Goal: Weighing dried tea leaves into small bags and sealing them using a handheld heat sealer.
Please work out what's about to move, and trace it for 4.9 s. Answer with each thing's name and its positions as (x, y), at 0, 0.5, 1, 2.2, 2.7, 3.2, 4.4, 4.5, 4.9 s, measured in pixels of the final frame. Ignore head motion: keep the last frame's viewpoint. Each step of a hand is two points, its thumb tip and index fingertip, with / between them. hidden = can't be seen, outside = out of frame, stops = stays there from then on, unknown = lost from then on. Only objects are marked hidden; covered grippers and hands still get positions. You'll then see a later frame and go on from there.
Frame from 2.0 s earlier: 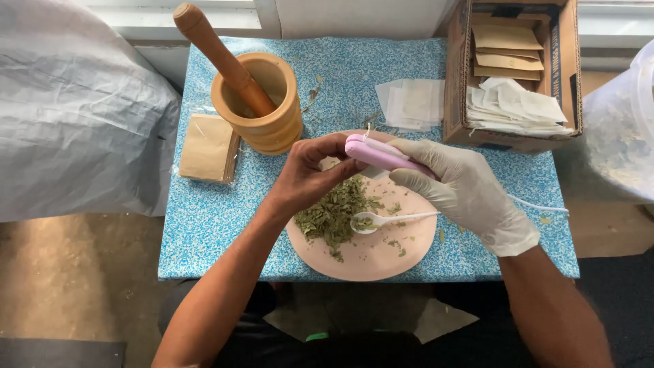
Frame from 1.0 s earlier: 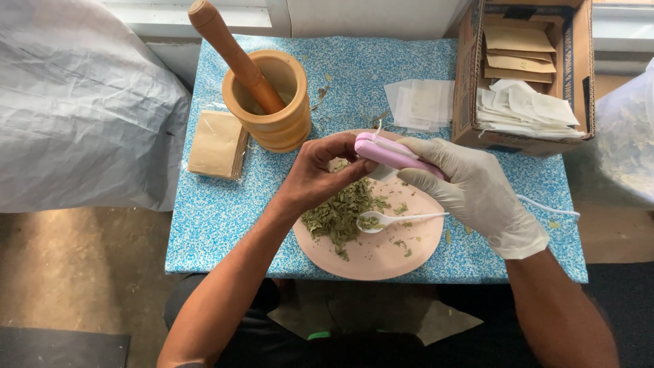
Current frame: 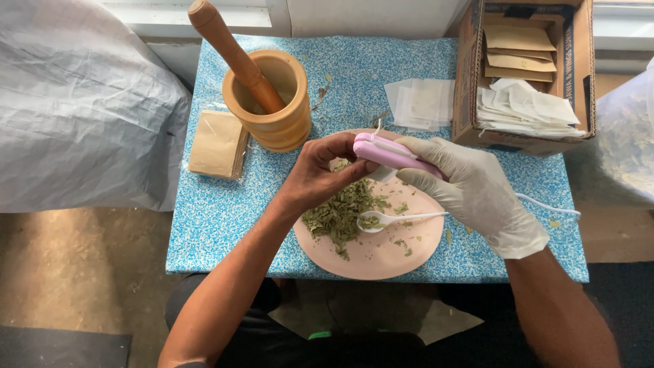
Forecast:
pink handheld heat sealer: (402, 157) (402, 159) (400, 159) (413, 167) (528, 186) (539, 191) (548, 212) stops
white tea bag with string: (381, 169) (381, 170) (381, 169) (372, 155) (374, 150) (373, 151) (385, 167) stops
left hand: (374, 166)/(377, 155) (372, 165)/(377, 154) (373, 167)/(376, 154) (370, 165)/(369, 160) (361, 159)/(364, 150) (361, 158)/(363, 150) (370, 176)/(372, 165) (370, 176)/(370, 162) (370, 173)/(367, 167)
right hand: (403, 176)/(394, 139) (403, 177)/(394, 140) (401, 179)/(388, 141) (414, 184)/(403, 142) (520, 199)/(529, 166) (530, 205)/(549, 192) (373, 179)/(364, 126) (375, 178)/(361, 131) (379, 177)/(368, 136)

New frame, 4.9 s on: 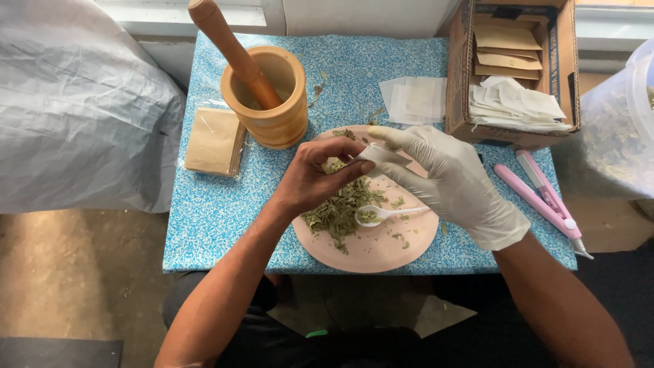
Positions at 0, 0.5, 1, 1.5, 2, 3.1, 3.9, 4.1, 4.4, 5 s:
white tea bag with string: (381, 156) (404, 145) (522, 99) (512, 99) hidden hidden hidden hidden hidden hidden
white tea bag with string: hidden hidden (425, 99) (425, 99) (425, 99) (427, 84) (361, 176) (366, 170) (369, 156) (371, 158)
left hand: (370, 167)/(367, 161) (372, 164)/(375, 147) (361, 154)/(366, 147) (350, 149)/(358, 144) (349, 154)/(355, 149) (346, 152)/(354, 146) (361, 170)/(365, 163) (360, 163)/(365, 154) (356, 157)/(359, 153) (365, 165)/(364, 163)
right hand: (379, 169)/(369, 129) (423, 145)/(413, 132) (535, 83)/(545, 95) (531, 93)/(534, 108) (441, 90)/(440, 87) (429, 68)/(430, 60) (381, 157)/(378, 167) (388, 159)/(387, 161) (391, 151)/(386, 147) (376, 167)/(371, 161)

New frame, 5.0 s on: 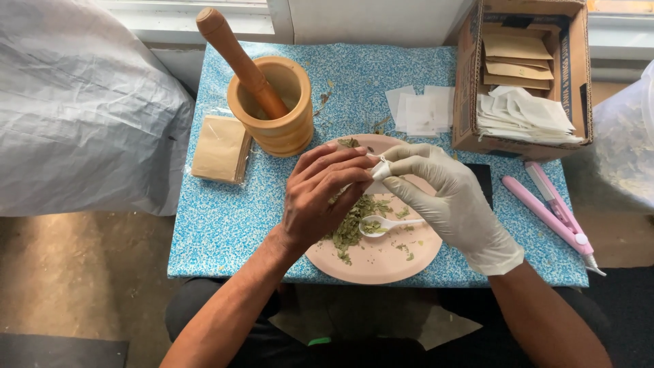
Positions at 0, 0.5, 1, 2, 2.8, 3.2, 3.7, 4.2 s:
left hand: (372, 177)/(371, 176) (373, 183)/(376, 181) (368, 176)/(370, 172) (373, 180)/(373, 154) (377, 184)/(383, 155) (372, 179)/(374, 145) (367, 180)/(365, 168) (366, 171)/(371, 161)
right hand: (383, 179)/(378, 173) (382, 178)/(378, 173) (386, 180)/(384, 174) (385, 183)/(394, 176) (387, 183)/(389, 177) (389, 183)/(404, 159) (391, 180)/(400, 159) (402, 177)/(397, 160)

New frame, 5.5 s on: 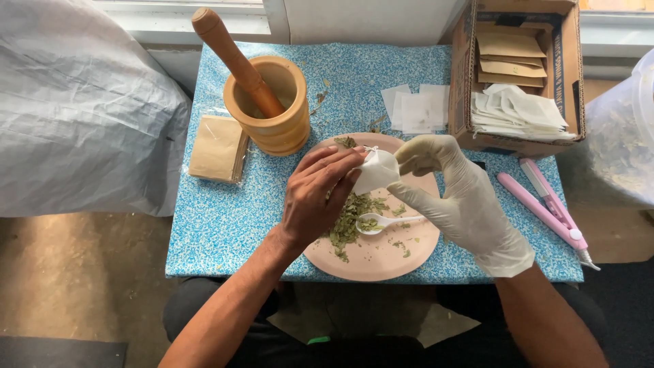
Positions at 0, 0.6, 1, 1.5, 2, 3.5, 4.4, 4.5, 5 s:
white tea bag with string: (376, 171) (373, 177) (355, 162) (351, 175) (357, 184) (362, 181) (315, 153) (319, 157) (339, 180)
white plastic spoon: (387, 222) (387, 222) (387, 222) (387, 219) (422, 176) (367, 176) (405, 164) (400, 166) (377, 180)
left hand: (356, 168)/(364, 157) (379, 202)/(378, 154) (357, 177)/(356, 142) (352, 186)/(359, 157) (353, 198)/(363, 168) (371, 200)/(375, 159) (327, 171)/(324, 127) (329, 175)/(329, 127) (346, 201)/(356, 161)
right hand: (388, 183)/(396, 151) (392, 185)/(386, 172) (406, 197)/(404, 181) (411, 217)/(407, 216) (457, 178)/(449, 163) (425, 130)/(404, 162) (424, 151)/(431, 162) (418, 155)/(423, 162) (389, 177)/(384, 176)

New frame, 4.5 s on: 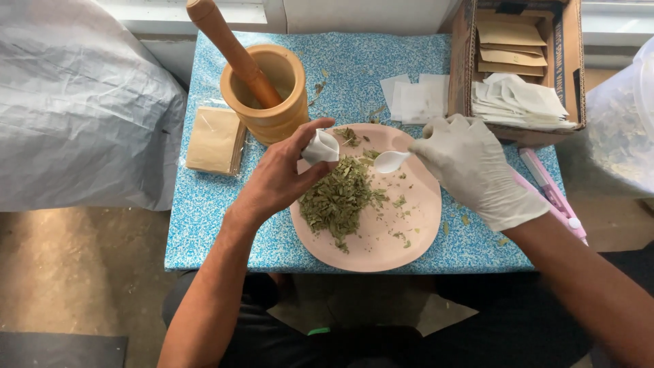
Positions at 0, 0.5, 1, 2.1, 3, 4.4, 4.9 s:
white tea bag with string: (321, 148) (341, 171) (338, 156) (351, 170) (351, 166) (327, 148) (332, 157)
white plastic spoon: (403, 156) (379, 171) (387, 168) (399, 142) (404, 141) (379, 213) (388, 194)
left hand: (331, 166)/(331, 117) (348, 192)/(358, 152) (350, 181)/(353, 130) (364, 188)/(354, 147) (362, 185)/(358, 142) (341, 170)/(338, 119) (345, 177)/(346, 126)
right hand: (420, 145)/(424, 153) (390, 168)/(385, 167) (404, 169)/(398, 164) (423, 139)/(415, 128) (432, 137)/(427, 122) (397, 210)/(392, 206) (409, 194)/(402, 186)

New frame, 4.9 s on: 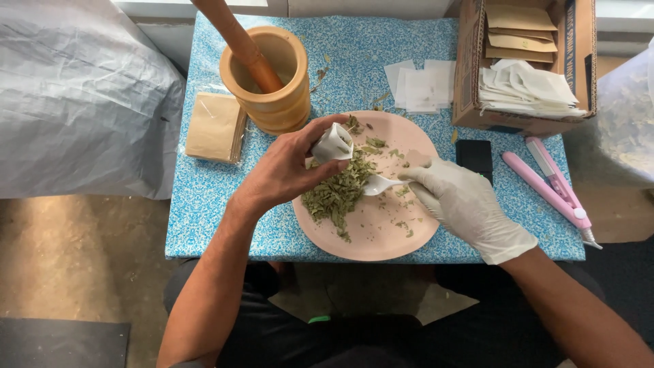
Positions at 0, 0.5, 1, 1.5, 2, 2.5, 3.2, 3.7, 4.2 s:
white tea bag with string: (333, 144) (340, 152) (351, 163) (352, 162) (339, 148) (341, 151) (346, 156) (352, 162) (346, 149)
white plastic spoon: (389, 183) (409, 161) (407, 143) (401, 140) (421, 155) (394, 172) (424, 144) (406, 145) (415, 144)
left hand: (346, 165)/(347, 112) (350, 173)/(357, 130) (361, 184)/(366, 138) (362, 182)/(368, 132) (347, 170)/(352, 122) (351, 173)/(358, 115) (357, 181)/(364, 131) (361, 184)/(369, 136) (354, 172)/(359, 126)
right hand: (411, 183)/(403, 175) (437, 168)/(428, 155) (437, 154)/(424, 129) (444, 129)/(415, 123) (451, 155)/(438, 153) (415, 170)/(407, 170) (453, 150)/(441, 134) (441, 151)/(418, 131) (443, 153)/(435, 132)

